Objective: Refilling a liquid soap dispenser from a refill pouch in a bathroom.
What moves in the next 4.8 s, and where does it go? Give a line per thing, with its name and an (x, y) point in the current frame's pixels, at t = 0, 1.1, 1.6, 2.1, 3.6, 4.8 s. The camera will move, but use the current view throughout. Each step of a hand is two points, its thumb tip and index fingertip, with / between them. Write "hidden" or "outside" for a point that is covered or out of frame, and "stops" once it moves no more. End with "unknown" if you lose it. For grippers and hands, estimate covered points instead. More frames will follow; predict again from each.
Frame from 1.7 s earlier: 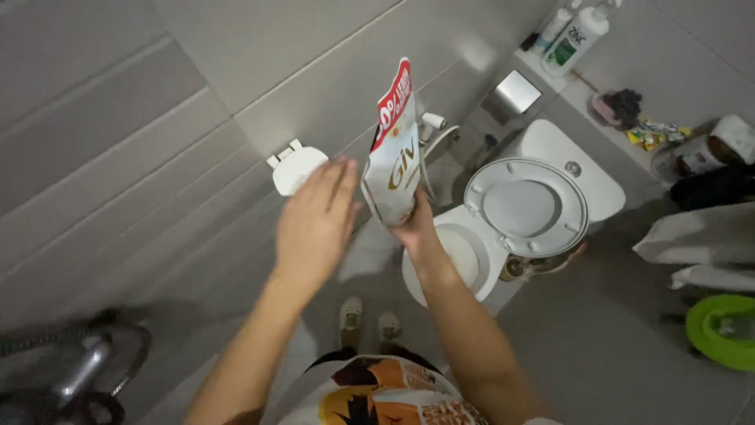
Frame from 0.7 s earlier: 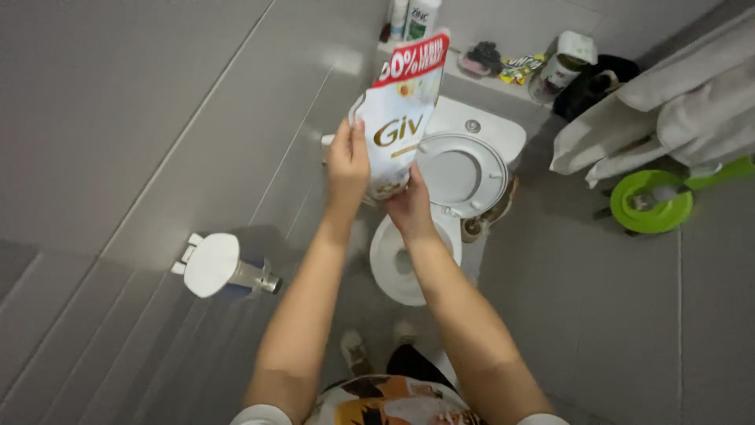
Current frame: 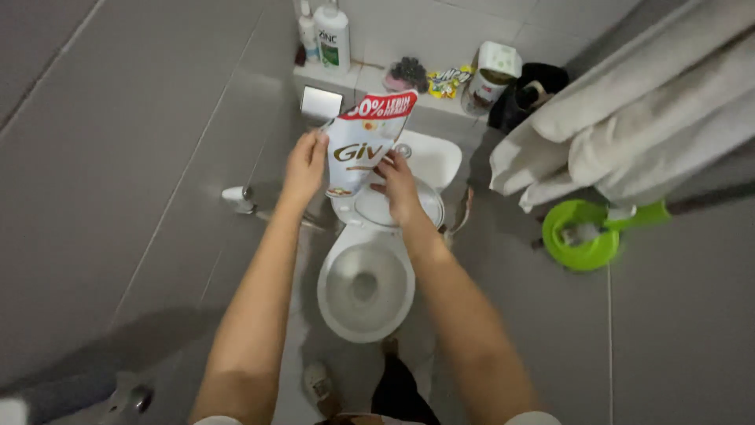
Giv soap refill pouch: (363, 144) (350, 90) (361, 46) (360, 46) (368, 36) (368, 36)
white Zinc shampoo bottle: (333, 40) (333, 40) (333, 40) (333, 40) (329, 44) (413, 70)
white Zinc bottle pump cap: (330, 5) (330, 5) hidden hidden hidden (420, 4)
left hand: (320, 134)/(322, 128) (320, 95)/(321, 92) (333, 56)/(332, 53) (335, 53)/(336, 49) (327, 18)/(316, 15) (364, 52)/(345, 10)
right hand: (379, 159)/(380, 146) (369, 107)/(371, 100) (375, 64)/(384, 58) (375, 59)/(386, 53) (374, 96)/(385, 86) (390, 81)/(412, 53)

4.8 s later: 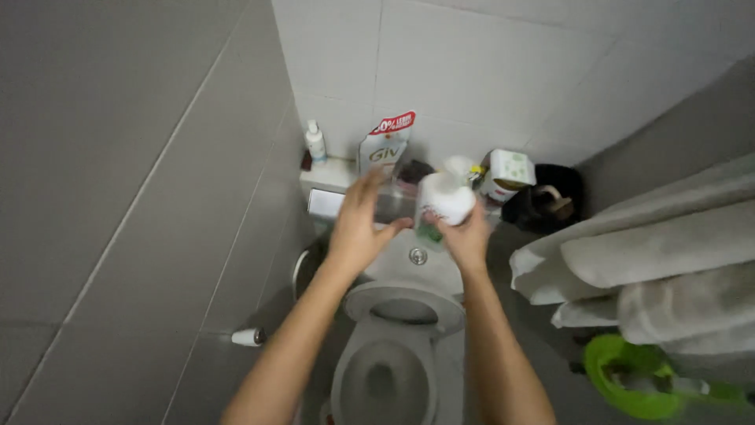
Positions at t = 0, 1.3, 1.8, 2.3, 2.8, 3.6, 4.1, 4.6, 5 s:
white Zinc shampoo bottle: (442, 207) (347, 297) (339, 324) (343, 336) (317, 340) (337, 340) (341, 325) (345, 316) (344, 315)
white Zinc bottle pump cap: (459, 170) (360, 237) (366, 249) (366, 261) (338, 271) (387, 274) (377, 271) (376, 248) (441, 236)
left hand: (399, 216)/(377, 176) (370, 321)/(331, 281) (354, 338)/(313, 315) (362, 354)/(319, 323) (343, 365)/(291, 330) (352, 376)/(320, 313) (352, 352)/(317, 302) (361, 340)/(321, 304) (355, 341)/(320, 302)
right hand: (420, 221)/(441, 190) (383, 294)/(404, 228) (334, 305)/(354, 280) (351, 315)/(351, 293) (336, 330)/(339, 300) (351, 340)/(372, 262) (358, 333)/(375, 260) (358, 296)/(382, 267) (413, 295)/(420, 257)

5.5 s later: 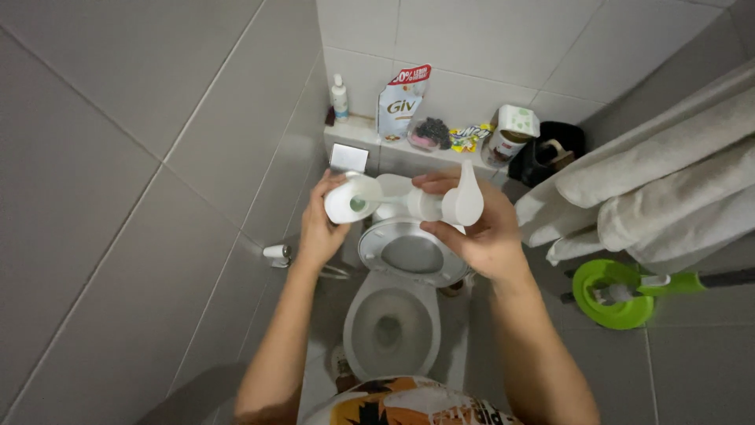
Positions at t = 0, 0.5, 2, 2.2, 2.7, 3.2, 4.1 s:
white Zinc shampoo bottle: (352, 199) (356, 197) (385, 199) (391, 200) (393, 208) (396, 207) (400, 219)
white Zinc bottle pump cap: (455, 203) (434, 207) (413, 170) (416, 169) (412, 170) (426, 173) (422, 178)
left hand: (353, 214)/(335, 182) (354, 209)/(341, 181) (395, 219)/(370, 183) (400, 221)/(375, 184) (402, 228)/(379, 187) (403, 229)/(382, 187) (408, 235)/(387, 190)
right hand: (422, 228)/(429, 187) (411, 228)/(414, 198) (402, 195)/(407, 175) (404, 191)/(415, 170) (406, 194)/(407, 173) (406, 195)/(418, 179) (406, 203)/(420, 178)

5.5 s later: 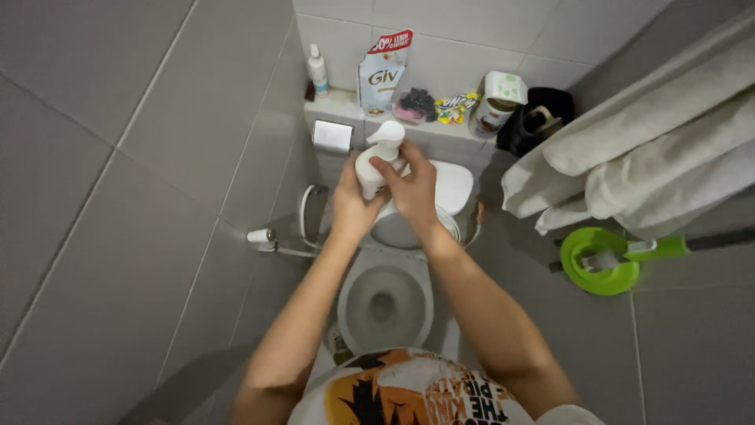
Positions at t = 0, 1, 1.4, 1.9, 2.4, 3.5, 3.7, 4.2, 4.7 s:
white Zinc shampoo bottle: (374, 172) (382, 188) (372, 181) (381, 179) (380, 151) (371, 157) (362, 172) (362, 175) (348, 156)
white Zinc bottle pump cap: (388, 136) (388, 135) (384, 136) (399, 130) (398, 136) (387, 137) (373, 150) (375, 160) (362, 138)
left hand: (387, 190)/(357, 154) (401, 136)/(377, 124) (380, 148)/(389, 127) (391, 147)/(383, 140) (398, 153)/(405, 162) (372, 172)/(374, 162) (353, 148)/(352, 154) (340, 150)/(344, 158) (355, 179)/(343, 141)
right hand: (376, 162)/(390, 143) (383, 158)/(387, 145) (374, 159)/(390, 145) (388, 153)/(398, 145) (396, 151)/(397, 140) (384, 147)/(391, 133) (361, 165)/(379, 144) (359, 172)/(374, 153) (347, 151)/(362, 135)

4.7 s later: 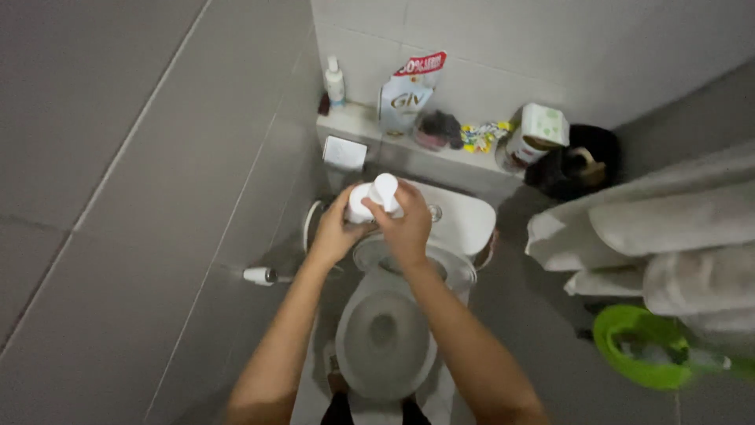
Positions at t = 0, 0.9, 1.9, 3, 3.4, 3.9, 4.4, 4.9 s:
white Zinc shampoo bottle: (366, 204) (343, 171) (357, 102) (362, 87) (361, 95) stops
white Zinc bottle pump cap: (385, 189) (347, 157) (356, 69) (362, 61) stops
small white pump bottle: (335, 84) (335, 84) (335, 84) (335, 84) (332, 75) (325, 90) (320, 91) (361, 148)
left hand: (371, 224)/(359, 181) (346, 169)/(330, 166) (374, 115)/(333, 92) (358, 91)/(340, 83) (335, 84)/(316, 61) (329, 98)/(319, 80) (320, 103)/(304, 86) (361, 162)/(351, 130)
right hand: (365, 201)/(383, 181) (339, 165)/(358, 149) (401, 190)/(410, 175) (367, 108)/(366, 88) (367, 126)/(362, 115) (377, 174)/(370, 165) (373, 182)/(365, 171) (356, 160)/(368, 128)

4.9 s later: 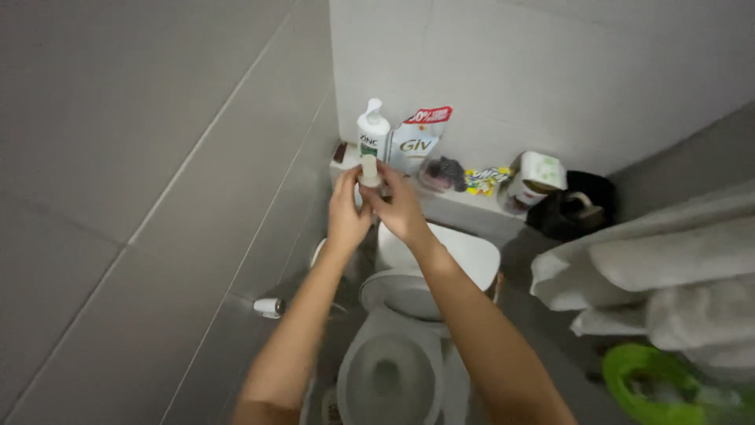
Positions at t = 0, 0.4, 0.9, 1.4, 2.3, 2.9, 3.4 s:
small white pump bottle: (370, 178) (393, 216) (377, 239) (394, 246) (384, 255) (388, 249) (386, 262)
left hand: (370, 192)/(361, 162) (386, 224)/(370, 188) (394, 246)/(364, 213) (398, 244)/(368, 210) (397, 243)/(375, 205) (388, 245)/(378, 205) (388, 251)/(379, 210)
right hand: (365, 190)/(377, 162) (380, 190)/(390, 174) (371, 209)/(383, 189) (371, 215)/(392, 207) (388, 243)/(399, 172) (385, 233)/(406, 181) (398, 254)/(412, 182)

